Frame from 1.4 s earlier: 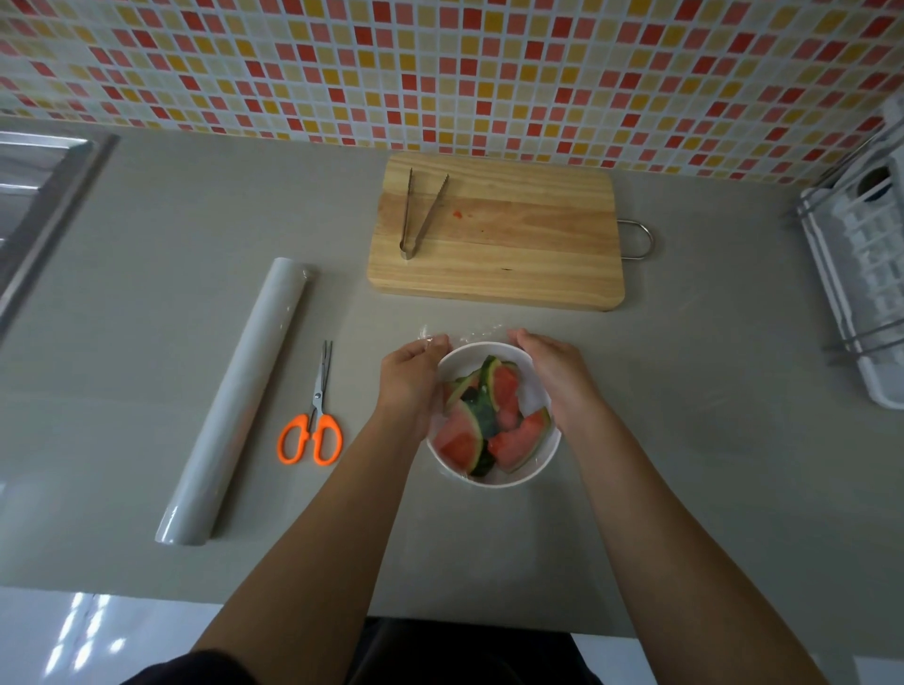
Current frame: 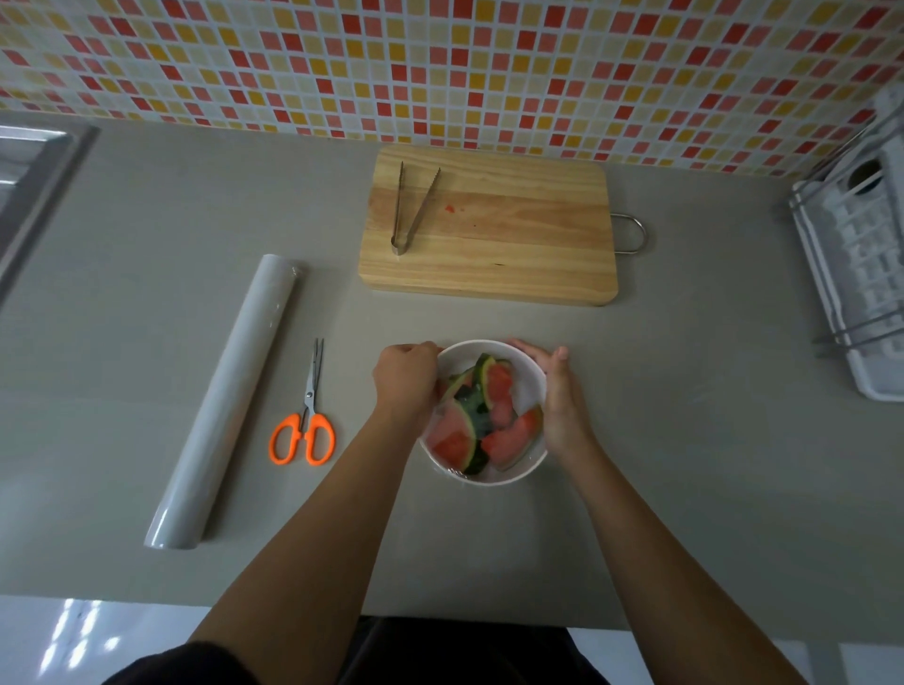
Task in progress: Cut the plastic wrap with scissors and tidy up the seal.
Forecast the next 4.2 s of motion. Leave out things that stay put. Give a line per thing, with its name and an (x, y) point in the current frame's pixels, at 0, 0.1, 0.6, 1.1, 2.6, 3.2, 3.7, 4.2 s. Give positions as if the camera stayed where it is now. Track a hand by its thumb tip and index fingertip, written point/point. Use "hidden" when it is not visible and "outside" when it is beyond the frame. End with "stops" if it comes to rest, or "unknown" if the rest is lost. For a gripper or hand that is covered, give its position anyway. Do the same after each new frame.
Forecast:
white bowl of watermelon covered with plastic wrap: (484, 412) (485, 412) (481, 412) (487, 414) (501, 407) (485, 410) (487, 401) (469, 384)
left hand: (431, 352)/(436, 358) (431, 351)/(436, 359) (434, 346)/(437, 355) (437, 357)/(456, 334) (454, 316)/(468, 376) (432, 334)/(439, 384) (382, 374)/(445, 363) (385, 356)/(427, 341)
right hand: (554, 341)/(500, 342) (555, 337)/(496, 358) (546, 339)/(519, 393) (545, 341)/(523, 397) (581, 348)/(529, 383) (566, 342)/(532, 367) (603, 356)/(515, 346) (559, 351)/(514, 331)

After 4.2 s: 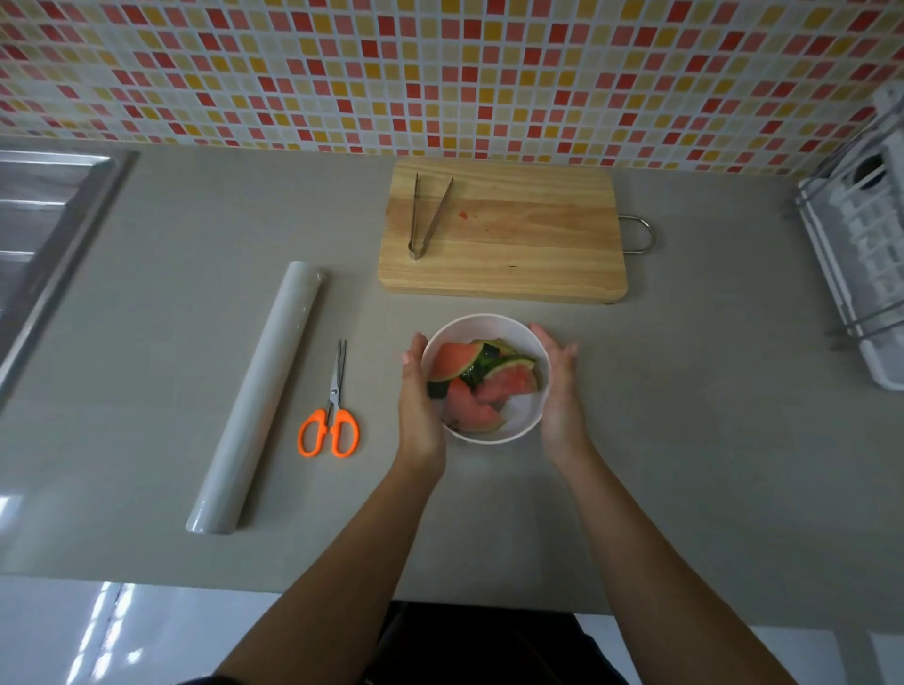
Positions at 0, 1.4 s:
white bowl of watermelon covered with plastic wrap: (486, 379) (488, 350)
left hand: (406, 352)/(445, 338) (385, 332)/(433, 338)
right hand: (571, 345)/(528, 328) (608, 329)/(541, 333)

